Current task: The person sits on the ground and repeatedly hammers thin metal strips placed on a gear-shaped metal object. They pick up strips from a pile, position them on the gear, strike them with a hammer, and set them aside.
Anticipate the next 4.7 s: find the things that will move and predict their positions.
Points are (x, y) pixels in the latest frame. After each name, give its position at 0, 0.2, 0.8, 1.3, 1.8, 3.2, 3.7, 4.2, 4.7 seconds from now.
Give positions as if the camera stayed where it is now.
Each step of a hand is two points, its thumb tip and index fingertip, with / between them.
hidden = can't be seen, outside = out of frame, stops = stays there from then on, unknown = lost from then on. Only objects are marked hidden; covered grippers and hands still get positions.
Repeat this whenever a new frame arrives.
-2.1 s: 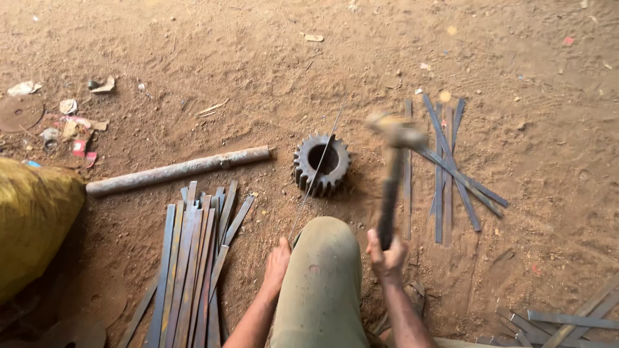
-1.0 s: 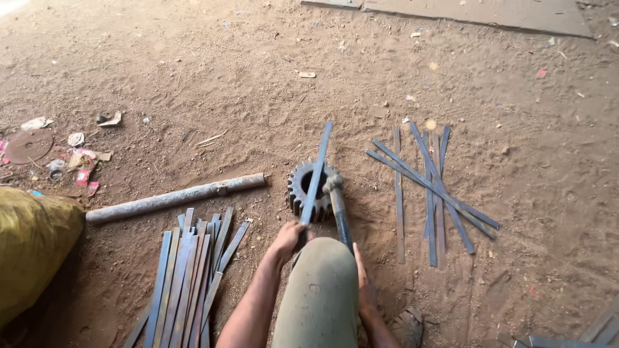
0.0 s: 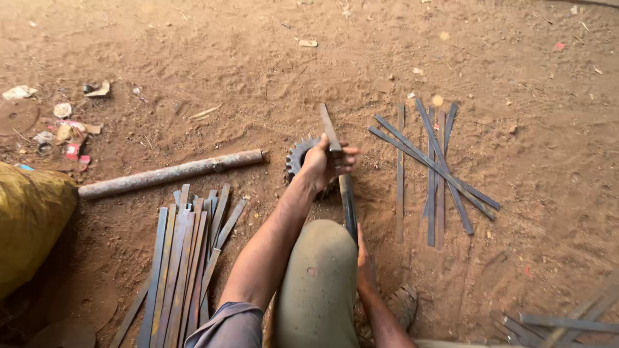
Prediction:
ball-peen hammer: (347, 198) (352, 198) (350, 198) (350, 198) (388, 167) (358, 133) (369, 112) (320, 156) (369, 224)
blue-grey metal strip: (331, 133) (339, 129) (342, 125) (303, 143) (307, 130) (298, 162) (284, 201) (274, 215) (306, 160)
left hand: (322, 135)/(348, 142) (335, 139)/(358, 141) (342, 135)/(353, 142) (284, 182)/(289, 189) (292, 193)/(294, 208) (282, 233)/(284, 248) (266, 277)/(269, 292) (251, 302)/(256, 319) (297, 202)/(302, 211)
right hand: (343, 245)/(365, 224) (343, 245)/(363, 223) (342, 244)/(361, 223) (349, 244)/(361, 225) (358, 230)/(366, 218) (346, 196)/(357, 187) (357, 196)/(362, 193) (328, 195)/(332, 197) (359, 253)/(362, 260)

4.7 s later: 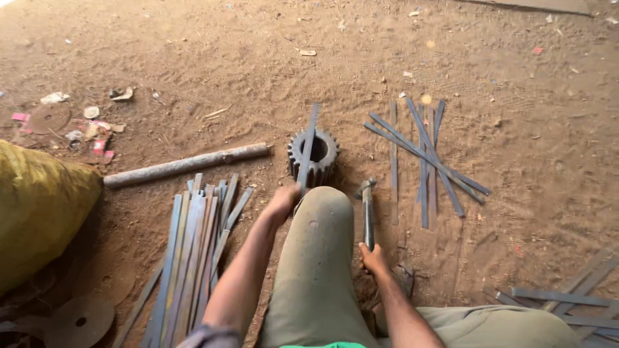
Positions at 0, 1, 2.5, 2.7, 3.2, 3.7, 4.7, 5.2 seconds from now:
ball-peen hammer: (368, 215) (371, 197) (347, 179) (357, 197) (363, 231) (359, 230) (391, 230) (391, 225)
blue-grey metal strip: (309, 152) (306, 167) (304, 184) (312, 161) (334, 132) (343, 135) (434, 169) (434, 169)
left hand: (300, 190)/(306, 198) (285, 233)/(282, 235) (285, 254)/(279, 257) (301, 208)/(301, 219) (334, 134)/(348, 151) (348, 154)/(350, 146) (204, 330)/(165, 344) (201, 336)/(191, 345)
right hand: (359, 242)/(363, 250) (362, 236)/(370, 237) (355, 224)/(365, 204) (361, 235)/(372, 214) (366, 256)/(376, 241) (357, 256)/(368, 241) (381, 224)/(387, 221) (378, 220)/(386, 218)

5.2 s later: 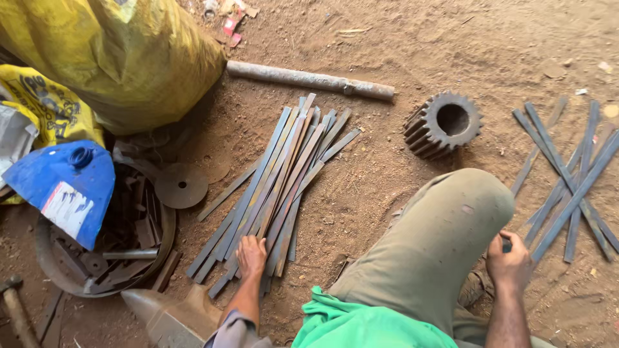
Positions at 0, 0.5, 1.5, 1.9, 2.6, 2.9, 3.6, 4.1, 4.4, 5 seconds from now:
ball-peen hammer: (506, 245) (455, 262) (461, 257) (467, 261) (463, 166) (519, 152) (502, 147) (477, 209) (481, 227) (478, 228)
rusty brown metal strip: (277, 180) (295, 173) (485, 117) (459, 122) (456, 124) (453, 132) (408, 177) (414, 160) (547, 24) (449, 130)
left hand: (265, 238)/(255, 240) (276, 241)/(267, 240) (487, 122)/(503, 139) (439, 149)/(442, 157) (415, 171)/(407, 186) (409, 182)/(399, 197) (363, 234)/(359, 243) (376, 206)/(370, 212) (464, 108)/(436, 98) (421, 175)/(409, 171)
right hand: (494, 233)/(500, 234) (439, 271)/(454, 267) (444, 268)/(442, 271) (448, 270)/(447, 276) (459, 210)/(468, 209) (490, 206)/(502, 199) (477, 195)/(482, 195) (461, 234)/(472, 236) (462, 243)/(458, 248) (460, 245)/(456, 250)

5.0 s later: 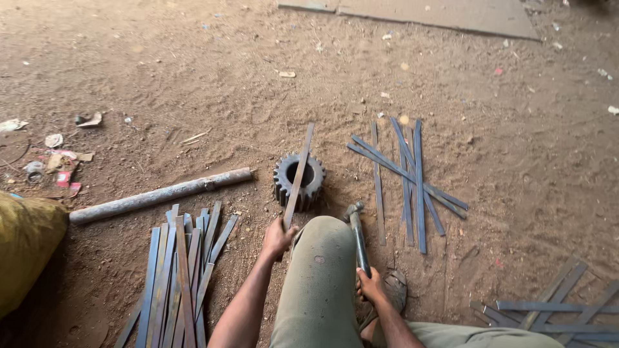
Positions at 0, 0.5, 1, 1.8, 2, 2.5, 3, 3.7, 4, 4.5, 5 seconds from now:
ball-peen hammer: (360, 242) (364, 249) (357, 237) (370, 166) (465, 157) (352, 176) (349, 162) (334, 207) (336, 216) (333, 207) (318, 199)
rusty brown metal strip: (299, 177) (313, 164) (306, 171) (304, 188) (298, 201) (286, 220) (284, 229) (299, 175) (316, 153) (304, 164) (308, 167)
left hand: (295, 227)/(286, 228) (309, 167)/(328, 175) (296, 216)/(294, 224) (289, 257)/(282, 264) (281, 268)/(279, 280) (270, 288)/(267, 300) (264, 307)/(264, 318) (291, 217)/(298, 224) (315, 163)/(327, 168) (296, 211)/(299, 217) (295, 226)/(296, 242)
right hand: (356, 265)/(357, 269) (356, 276)/(360, 281) (352, 268)/(360, 271) (359, 228)/(367, 221) (383, 210)/(391, 204) (344, 231)/(348, 229) (333, 212)/(337, 213) (336, 245)/(347, 247) (334, 242)/(340, 239) (328, 233)/(336, 238) (322, 225)/(330, 228)

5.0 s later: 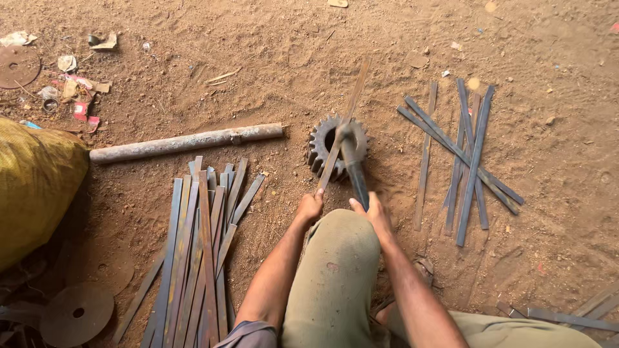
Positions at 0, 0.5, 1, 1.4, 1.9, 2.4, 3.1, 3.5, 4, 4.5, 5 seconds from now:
ball-peen hammer: (354, 169) (370, 182) (371, 182) (374, 182) (397, 188) (462, 156) (390, 138) (367, 157) (360, 180) (377, 185) (378, 178)
rusty brown metal strip: (344, 126) (348, 129) (368, 108) (345, 119) (341, 138) (325, 157) (318, 169) (311, 191) (330, 149) (375, 115) (347, 124)
left hand: (321, 190)/(319, 206) (336, 174)/(344, 185) (364, 112)/(383, 127) (322, 180)/(316, 180) (311, 211)/(304, 213) (291, 223)/(294, 239) (286, 239)/(287, 253) (276, 267)/(280, 289) (302, 211)/(304, 222) (370, 125)/(388, 143) (320, 178)/(323, 188)
right hand: (355, 199)/(362, 203) (364, 208)/(374, 210) (363, 212)/(368, 218) (364, 221)/(370, 224) (371, 214)/(371, 213) (398, 207)/(407, 200) (381, 199)/(387, 186) (366, 201)/(377, 188) (361, 226)/(372, 212) (379, 218)/(369, 219) (376, 233)/(375, 218)

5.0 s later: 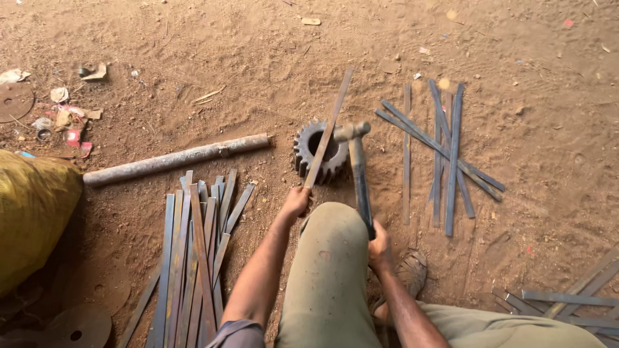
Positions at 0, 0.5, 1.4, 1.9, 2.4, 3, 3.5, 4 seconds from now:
ball-peen hammer: (360, 179) (347, 171) (378, 138) (355, 167) (359, 183) (362, 185) (365, 183) (406, 154)
rusty brown metal strip: (328, 130) (327, 131) (313, 162) (306, 196) (318, 157) (348, 113) (330, 123) (310, 122)
left hand: (307, 185)/(311, 194) (306, 198)/(306, 209) (288, 236)/(290, 248) (281, 282)/(284, 290) (303, 217)/(306, 230) (346, 126)/(360, 134) (314, 147)/(318, 152) (285, 192)/(290, 204)
right hand: (362, 232)/(361, 218) (353, 213)/(358, 205) (372, 206)/(375, 196) (356, 210)/(359, 203) (365, 221)/(366, 219) (363, 221)/(358, 224) (358, 229)/(362, 235) (366, 208)/(370, 199)

